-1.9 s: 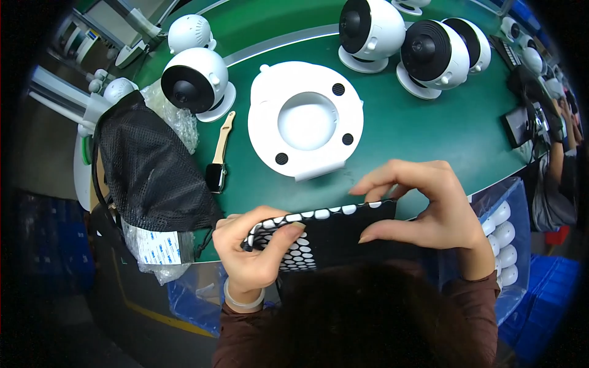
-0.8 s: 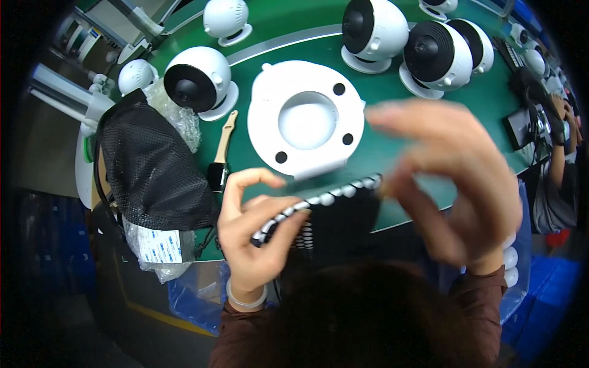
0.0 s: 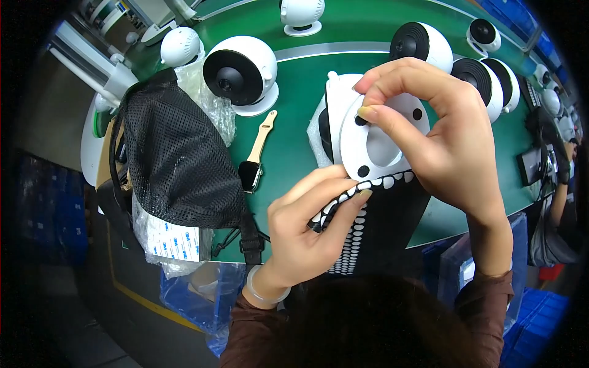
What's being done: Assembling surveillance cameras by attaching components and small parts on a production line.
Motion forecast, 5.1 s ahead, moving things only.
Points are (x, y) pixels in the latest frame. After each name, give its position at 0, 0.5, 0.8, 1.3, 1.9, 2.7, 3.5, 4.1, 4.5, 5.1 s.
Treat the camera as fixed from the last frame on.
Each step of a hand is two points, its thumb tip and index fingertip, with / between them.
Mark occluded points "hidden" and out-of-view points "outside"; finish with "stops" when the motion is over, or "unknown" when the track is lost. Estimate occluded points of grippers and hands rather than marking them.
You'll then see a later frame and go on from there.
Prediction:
black sheet of adhesive pads: (373, 219) (381, 215) (344, 227) (340, 243) (337, 250) (337, 231) (368, 240) (392, 256) (384, 251) (369, 251)
white spherical camera: (368, 124) (374, 125) (394, 73) (272, 8) (311, 2) stops
white spherical camera: (181, 47) (181, 47) (181, 47) (181, 47) (181, 47) outside (377, 128) stops
small black round pad: (361, 120) (363, 115) (349, 54) hidden hidden hidden hidden hidden hidden hidden
left hand: (359, 196)/(354, 182) (361, 195)/(358, 179) (320, 217)/(315, 207) (312, 239)/(316, 228) (318, 252)/(322, 242) (311, 237)/(310, 225) (341, 233)/(341, 223) (376, 236)/(372, 232) (367, 230)/(363, 224) (347, 232)/(345, 225)
right hand: (379, 109)/(383, 105) (367, 94)/(349, 61) (365, 12)/(363, 15) (302, 22)/(296, 20) (287, 30)/(274, 24) unknown

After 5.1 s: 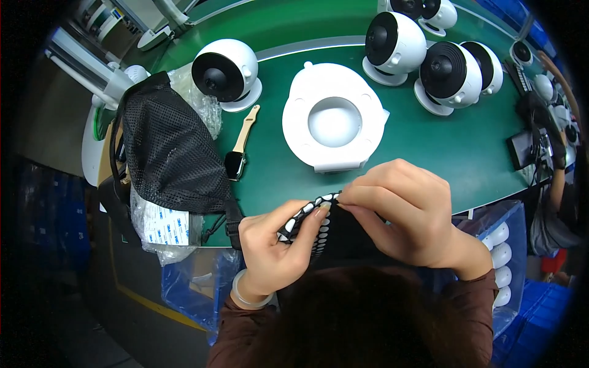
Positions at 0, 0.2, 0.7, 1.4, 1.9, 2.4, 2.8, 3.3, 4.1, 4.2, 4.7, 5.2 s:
black sheet of adhesive pads: (339, 228) (339, 229) (356, 211) (357, 207) (342, 226) (343, 212) (346, 218) (346, 219) (357, 206) (356, 205) (348, 206) (345, 212)
white spherical camera: (331, 113) (331, 113) (344, 113) (340, 117) (345, 118) (345, 118) (345, 118) (345, 118) (345, 118) (345, 118) (342, 119) (341, 120)
left hand: (319, 211)/(316, 203) (320, 210)/(317, 203) (346, 186)/(345, 172) (335, 196)/(333, 183) (326, 214)/(323, 200) (318, 194)/(314, 184) (323, 203)/(321, 189) (322, 202)/(318, 189) (335, 191)/(333, 173) (334, 190)/(333, 171) (323, 195)/(321, 180) (316, 205)/(318, 188)
right hand: (357, 206)/(356, 195) (356, 204)/(357, 192) (343, 152)/(345, 141) (368, 146)/(366, 130) (372, 206)/(371, 190) (386, 196)/(388, 194) (373, 192)/(374, 182) (371, 188)/(370, 179) (393, 139)/(396, 138) (392, 140)/(396, 138) (412, 135)/(414, 108) (389, 192)/(388, 172)

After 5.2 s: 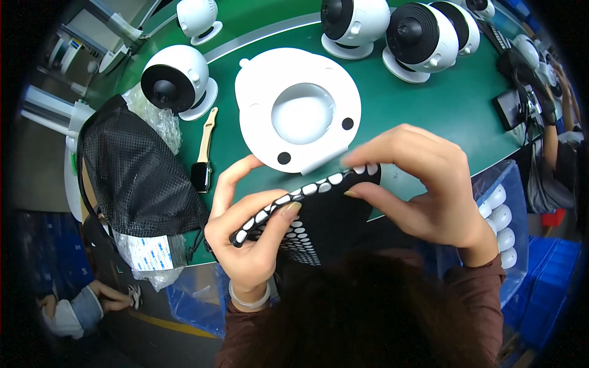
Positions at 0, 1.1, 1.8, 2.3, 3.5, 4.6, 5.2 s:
black sheet of adhesive pads: (320, 212) (327, 206) (328, 209) (328, 209) (324, 210) (313, 229) (322, 228)
small black round pad: hidden (339, 81) (330, 81) (339, 84) (333, 83) (327, 79) (327, 79)
left hand: (288, 207)/(286, 190) (300, 192)/(295, 176) (304, 191)/(298, 178) (302, 192)/(297, 177) (300, 190)/(294, 176) (288, 219)/(279, 210) (286, 219)/(274, 205)
right hand: (368, 180)/(363, 159) (350, 71)/(350, 71) (341, 76)/(346, 70) (346, 72)/(349, 76) (340, 77)/(353, 69) (369, 195)/(369, 182) (367, 202)/(371, 185)

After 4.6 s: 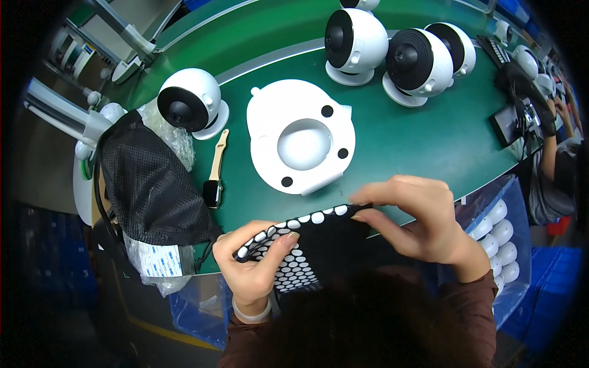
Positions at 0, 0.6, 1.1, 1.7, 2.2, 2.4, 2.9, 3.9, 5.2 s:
black sheet of adhesive pads: (313, 244) (321, 243) (331, 248) (332, 239) (331, 244) (331, 243) (320, 229) (325, 217) (311, 246)
white spherical camera: (300, 134) (300, 134) (300, 134) (300, 134) (300, 134) (300, 134) (291, 133) (298, 128) (377, 9)
left hand: (291, 234)/(283, 227) (290, 234)/(279, 222) (309, 245)/(292, 219) (315, 239)/(307, 222) (311, 232)/(309, 220) (310, 231)/(308, 218) (300, 207)/(295, 196) (312, 197)/(307, 185) (291, 248)/(286, 238)
right hand: (363, 214)/(362, 203) (361, 220)/(364, 205) (376, 227)/(375, 217) (372, 227)/(374, 204) (359, 222)/(356, 214) (360, 214)/(357, 209) (338, 175)/(331, 168) (290, 121)/(298, 110) (261, 38)/(260, 32)

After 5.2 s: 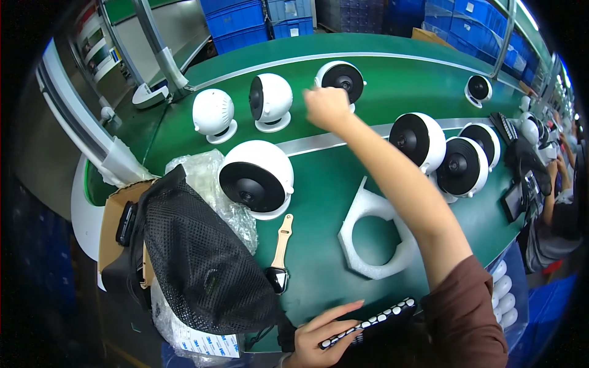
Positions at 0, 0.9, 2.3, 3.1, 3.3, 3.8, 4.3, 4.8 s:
black sheet of adhesive pads: (375, 327) (377, 320) (412, 327) (403, 317) (401, 316) (403, 317) (397, 332) (407, 322)
white spherical camera: (271, 100) (391, 230) (409, 253) (413, 247) (410, 247) (404, 248) (408, 251) (408, 251)
left hand: (356, 329)/(353, 322) (359, 319)/(360, 312) (396, 319)/(394, 314) (398, 297)/(401, 288) (397, 297)/(402, 288) (396, 299)/(399, 291) (372, 327)/(371, 321) (379, 329)/(388, 322)
right hand: (314, 111)/(313, 103) (375, 225)/(376, 174) (439, 301)/(447, 296) (406, 275)/(408, 269) (405, 278)/(406, 272) (404, 274)/(416, 266) (429, 311)/(433, 295) (441, 298)/(445, 295)

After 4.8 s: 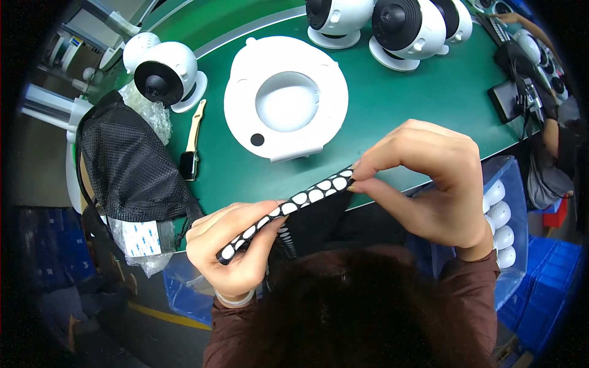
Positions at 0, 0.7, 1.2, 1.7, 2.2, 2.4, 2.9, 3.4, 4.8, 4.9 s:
black sheet of adhesive pads: (308, 210) (306, 191) (309, 187) (309, 188) (300, 193) (299, 194) (295, 202) (291, 202) (363, 222) (363, 230)
white spherical camera: (285, 94) (287, 93) (288, 93) (288, 94) (280, 94) (275, 96) stops
white spherical camera: (141, 50) (141, 50) (141, 50) (141, 50) (141, 50) (141, 50) outside outside (511, 70) (511, 70)
small black round pad: hidden (350, 66) (325, 73) (323, 73) (306, 77) stops
left hand: (275, 216)/(272, 203) (275, 185)/(268, 167) (280, 176)/(274, 158) (282, 175)/(276, 157) (276, 178)/(267, 160) (275, 185)/(266, 167) (280, 203)/(271, 188) (274, 200)/(267, 186) (338, 206)/(332, 199) (334, 210)/(330, 204)
right hand: (374, 183)/(373, 174) (367, 67)/(366, 63) (338, 67)/(347, 66) (339, 60)/(347, 59) (320, 64)/(310, 73) outside (208, 8)/outside outside (399, 204)/(409, 181) (400, 207)/(410, 186)

